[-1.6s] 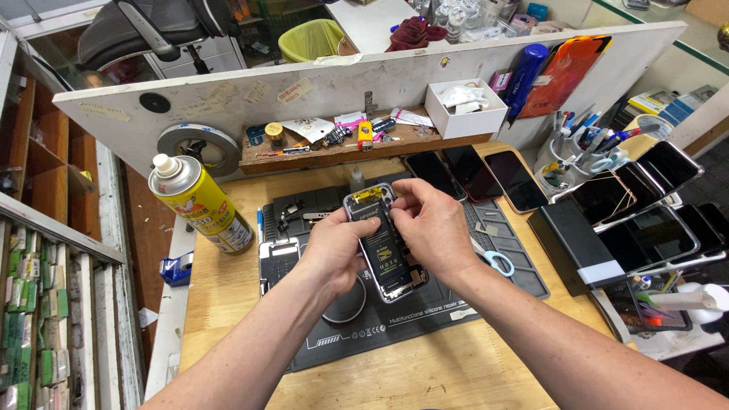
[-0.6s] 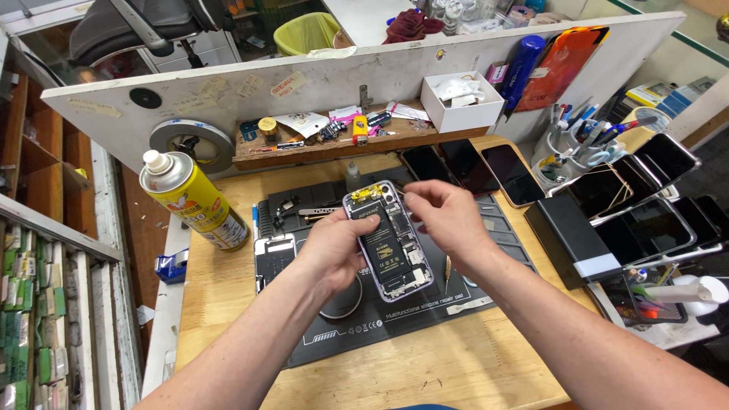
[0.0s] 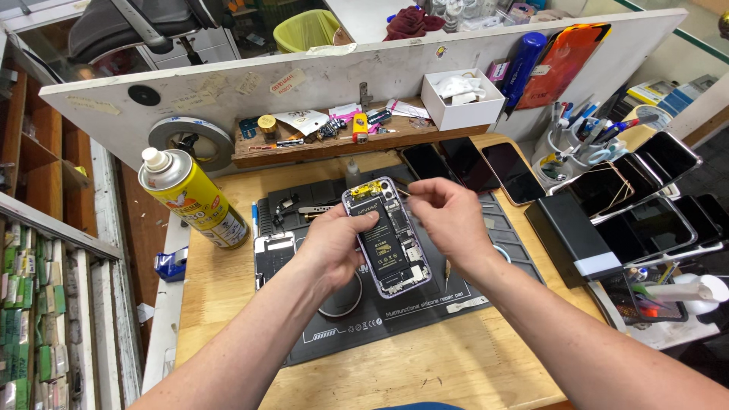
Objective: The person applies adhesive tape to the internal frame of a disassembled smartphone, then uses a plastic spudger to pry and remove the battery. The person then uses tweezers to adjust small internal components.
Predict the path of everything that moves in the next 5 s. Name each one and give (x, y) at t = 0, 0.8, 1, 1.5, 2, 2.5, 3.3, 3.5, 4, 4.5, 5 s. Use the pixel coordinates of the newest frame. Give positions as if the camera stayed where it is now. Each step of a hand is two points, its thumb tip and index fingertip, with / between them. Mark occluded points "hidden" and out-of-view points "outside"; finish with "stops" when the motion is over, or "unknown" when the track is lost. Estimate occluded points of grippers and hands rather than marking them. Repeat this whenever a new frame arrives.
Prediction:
left hand: (374, 212)/(378, 202) (386, 221)/(381, 210) (388, 224)/(382, 210) (386, 224)/(383, 208) (380, 220)/(380, 208) (376, 218)/(379, 205) (383, 222)/(387, 209) (382, 221)/(386, 209) (378, 221)/(384, 210) (377, 219)/(375, 202) (385, 220)/(378, 202)
right hand: (408, 199)/(406, 192) (398, 213)/(399, 193) (398, 216)/(402, 192) (395, 214)/(405, 185) (395, 212)/(400, 184) (396, 205)/(391, 183) (402, 200)/(404, 184) (402, 200)/(404, 186) (398, 202)/(399, 186) (401, 213)/(401, 192) (398, 212)/(402, 188)

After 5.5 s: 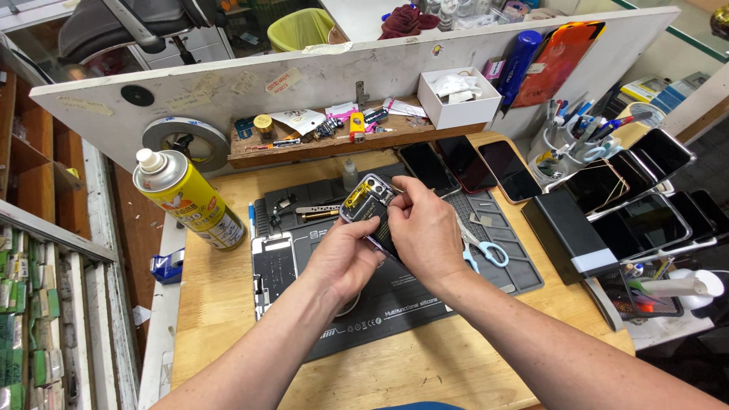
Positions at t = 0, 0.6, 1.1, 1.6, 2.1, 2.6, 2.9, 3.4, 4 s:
opened smartphone chassis with battery: (383, 224) (383, 224) (386, 228) (391, 237) (394, 239) (399, 245) stops
left hand: (375, 217)/(375, 198) (376, 217)/(377, 198) (377, 217)/(376, 199) (376, 220)/(379, 206) (376, 222)/(380, 209) (380, 224)/(388, 213) stops
right hand: (393, 205)/(395, 180) (394, 206)/(393, 182) (400, 202)/(396, 187) (402, 196)/(395, 197) (398, 207)/(395, 199) stops

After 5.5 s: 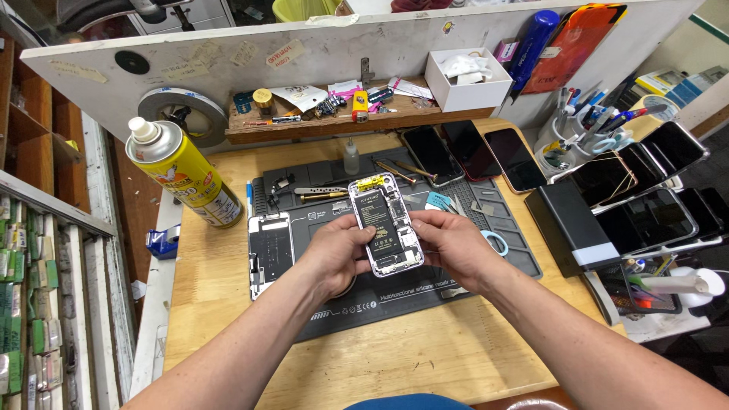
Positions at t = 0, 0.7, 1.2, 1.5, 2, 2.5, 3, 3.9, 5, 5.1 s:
opened smartphone chassis with battery: (386, 224) (386, 221) (382, 217) (382, 215) (387, 218) (385, 213) (385, 210) (382, 236) stops
left hand: (372, 225)/(380, 220) (374, 225)/(381, 215) (373, 222)/(377, 212) (375, 222)/(379, 213) (385, 238)/(390, 220) (390, 245)/(390, 223) (390, 237)/(389, 221) (377, 232)/(383, 225) stops
right hand: (414, 222)/(400, 220) (415, 216)/(401, 215) (418, 222)/(414, 199) (412, 218)/(403, 213) (416, 220)/(401, 221) (414, 216)/(399, 216) (416, 215)/(400, 214) (407, 240)/(399, 208) (408, 231)/(403, 225) (405, 235)/(399, 228)

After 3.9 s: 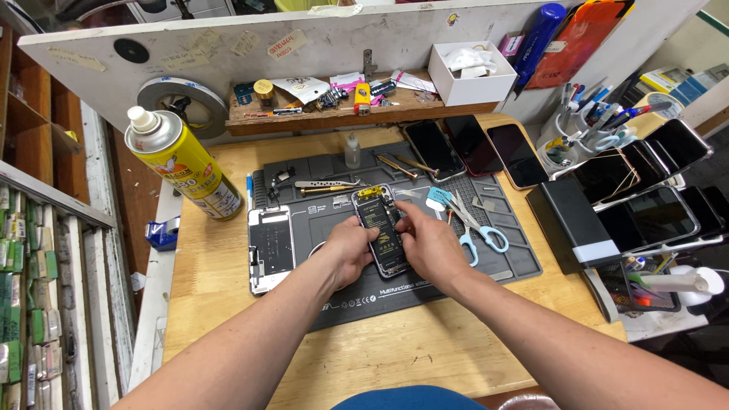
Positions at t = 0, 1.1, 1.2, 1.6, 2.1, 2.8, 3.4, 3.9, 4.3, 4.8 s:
opened smartphone chassis with battery: (382, 231) (386, 231) (385, 232) (389, 237) stops
left hand: (377, 227)/(383, 220) (375, 226)/(385, 219) (376, 227)/(384, 220) (375, 240)/(379, 239) (371, 239)/(376, 236) (374, 245)/(372, 246) (372, 239)/(372, 232) (371, 239)/(372, 235) (374, 238)/(372, 235) (379, 238)/(380, 237)
right hand: (407, 235)/(399, 203) (408, 226)/(403, 220) (405, 230)/(399, 223) (410, 239)/(403, 236) (410, 236)/(403, 233) (410, 239)/(403, 243) stops

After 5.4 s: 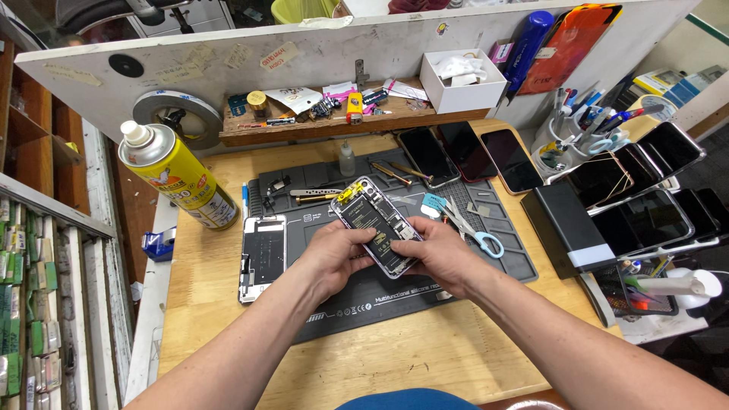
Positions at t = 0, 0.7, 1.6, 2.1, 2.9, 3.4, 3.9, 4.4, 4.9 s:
opened smartphone chassis with battery: (377, 228) (386, 249) (376, 243) (375, 247) (378, 251) stops
scissors with light blue handles: (468, 232) (468, 232) (499, 227) (509, 233) stops
flat metal pry tool: (464, 235) (464, 235) (464, 235) (464, 213) (437, 208) (402, 204) (421, 208) (409, 209) (401, 202)
left hand: (372, 230)/(372, 224) (369, 234)/(378, 243) (379, 239)/(379, 232) (379, 240)/(379, 234) (381, 225)/(377, 217) (375, 221)/(376, 227) (377, 237)/(358, 206) (374, 276)/(375, 235) (381, 265)/(375, 237)
right hand: (394, 240)/(388, 231) (396, 220)/(396, 196) (497, 223)/(502, 209) (465, 227)/(466, 217) (427, 200)/(415, 208) (422, 194)/(412, 198) (405, 212)/(409, 216) (406, 200)/(402, 212) (399, 201)/(397, 218)

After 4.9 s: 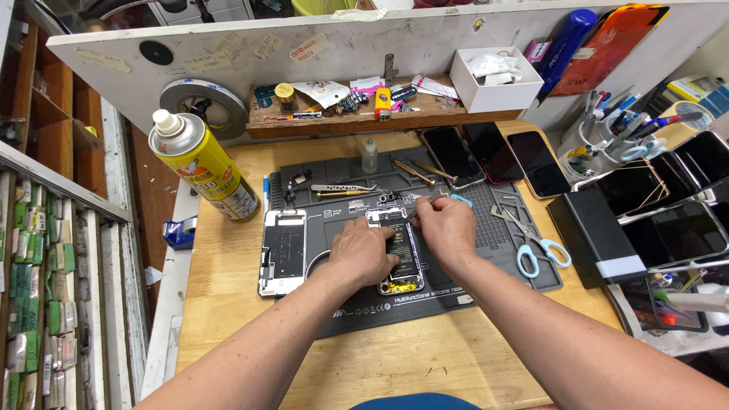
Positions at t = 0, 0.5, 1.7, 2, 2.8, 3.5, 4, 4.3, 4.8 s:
flat metal pry tool: (431, 202) (426, 201) (434, 200) (439, 199) (454, 195) (464, 209) (442, 212) (447, 204) (468, 216)
small clear dropper bottle: (369, 156) (369, 156) (369, 156) (369, 156) (362, 151) (432, 207) (416, 206) (418, 209) (439, 213)
left hand: (399, 264)/(393, 235) (398, 265)/(392, 235) (401, 274)/(388, 245) (404, 262)/(379, 220) (374, 153)/(361, 145) (368, 223)/(369, 222) (370, 223)/(373, 227) (359, 232)/(352, 210) (363, 217)/(355, 201)
right hand: (420, 199)/(416, 217) (415, 202)/(417, 215) (422, 201)/(422, 217) (437, 206)/(426, 214) (439, 208)/(431, 200) (442, 207)/(439, 215) (426, 203)/(417, 214) (420, 212)/(423, 207) (448, 211)/(444, 216)

